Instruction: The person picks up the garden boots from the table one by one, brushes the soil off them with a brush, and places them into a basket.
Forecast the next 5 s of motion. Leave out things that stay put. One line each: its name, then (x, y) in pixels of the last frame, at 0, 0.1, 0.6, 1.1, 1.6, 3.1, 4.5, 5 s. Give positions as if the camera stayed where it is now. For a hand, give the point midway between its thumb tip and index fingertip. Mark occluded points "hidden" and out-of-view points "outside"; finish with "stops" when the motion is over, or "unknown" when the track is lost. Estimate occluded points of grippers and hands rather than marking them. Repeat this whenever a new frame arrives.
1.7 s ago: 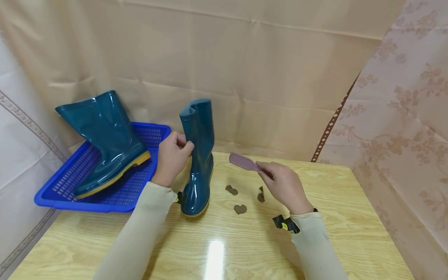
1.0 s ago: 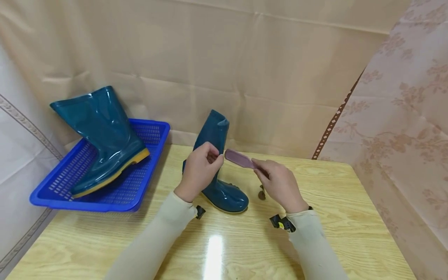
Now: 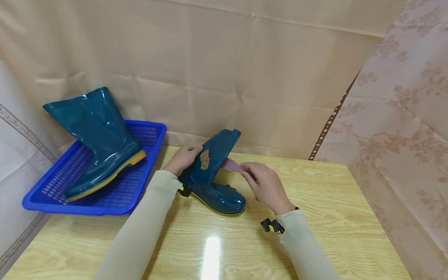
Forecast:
teal rubber boot with yellow sole: (212, 173) (210, 171) (209, 153) (217, 141) (221, 148) (220, 155) stops
mauve scrubbing brush: (237, 167) (236, 168) (242, 162) (267, 142) (249, 150) (242, 158) (237, 162) (236, 161)
brown patch of soil: (205, 159) (203, 160) (206, 151) (219, 141) (223, 146) (222, 159) hidden hidden
left hand: (200, 146) (198, 145) (187, 128) (193, 132) (203, 142) (210, 149) (205, 144) (202, 143)
right hand: (241, 170) (240, 171) (247, 164) (273, 150) (258, 158) (251, 164) (245, 168) (244, 166)

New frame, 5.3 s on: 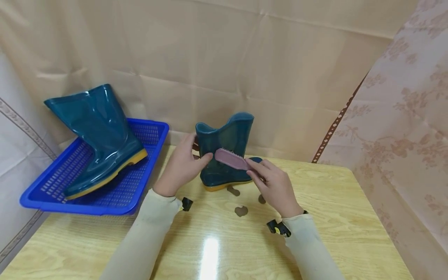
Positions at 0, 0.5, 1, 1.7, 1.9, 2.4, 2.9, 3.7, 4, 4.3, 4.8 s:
mauve scrubbing brush: (239, 163) (242, 167) (241, 165) (243, 168) (242, 167) (244, 164) (244, 162) (248, 159) (246, 154) (243, 157) (244, 164)
right hand: (247, 167) (252, 181) (253, 178) (256, 182) (254, 179) (252, 175) (253, 173) (255, 171) (254, 170) (250, 165) (251, 170)

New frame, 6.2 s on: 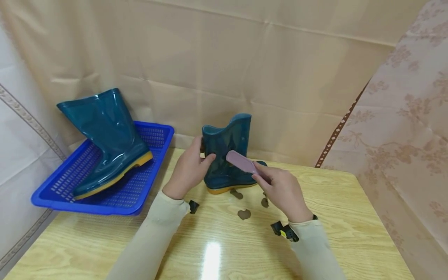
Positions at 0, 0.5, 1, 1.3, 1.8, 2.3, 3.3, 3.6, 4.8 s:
mauve scrubbing brush: (247, 166) (248, 169) (247, 166) (248, 167) (248, 165) (248, 162) (249, 164) (248, 170) (251, 176)
left hand: (212, 146) (212, 146) (213, 147) (216, 153) stops

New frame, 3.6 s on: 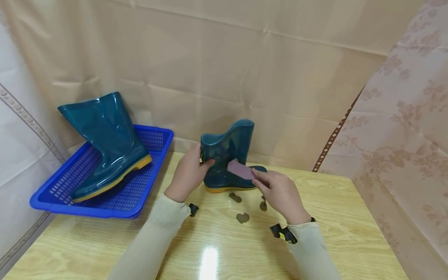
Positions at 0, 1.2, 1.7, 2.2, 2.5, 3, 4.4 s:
mauve scrubbing brush: (247, 173) (250, 179) (251, 191) (243, 173) (242, 176) (239, 167) (240, 167)
brown patch of soil: (232, 170) (229, 176) (231, 186) (233, 190) stops
right hand: (252, 177) (254, 181) (254, 192) (249, 178) (249, 180) (247, 174) (250, 173)

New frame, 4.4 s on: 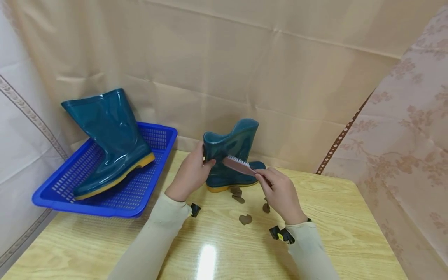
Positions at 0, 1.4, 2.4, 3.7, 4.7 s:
teal rubber boot with yellow sole: (230, 156) (231, 159) (229, 157) (216, 135) (180, 123)
mauve scrubbing brush: (245, 169) (248, 182) (267, 188) (302, 203) (305, 209)
left hand: (214, 153) (217, 155) (218, 156) (205, 131) (170, 123)
right hand: (255, 175) (257, 188) (275, 207) (309, 218) (312, 228)

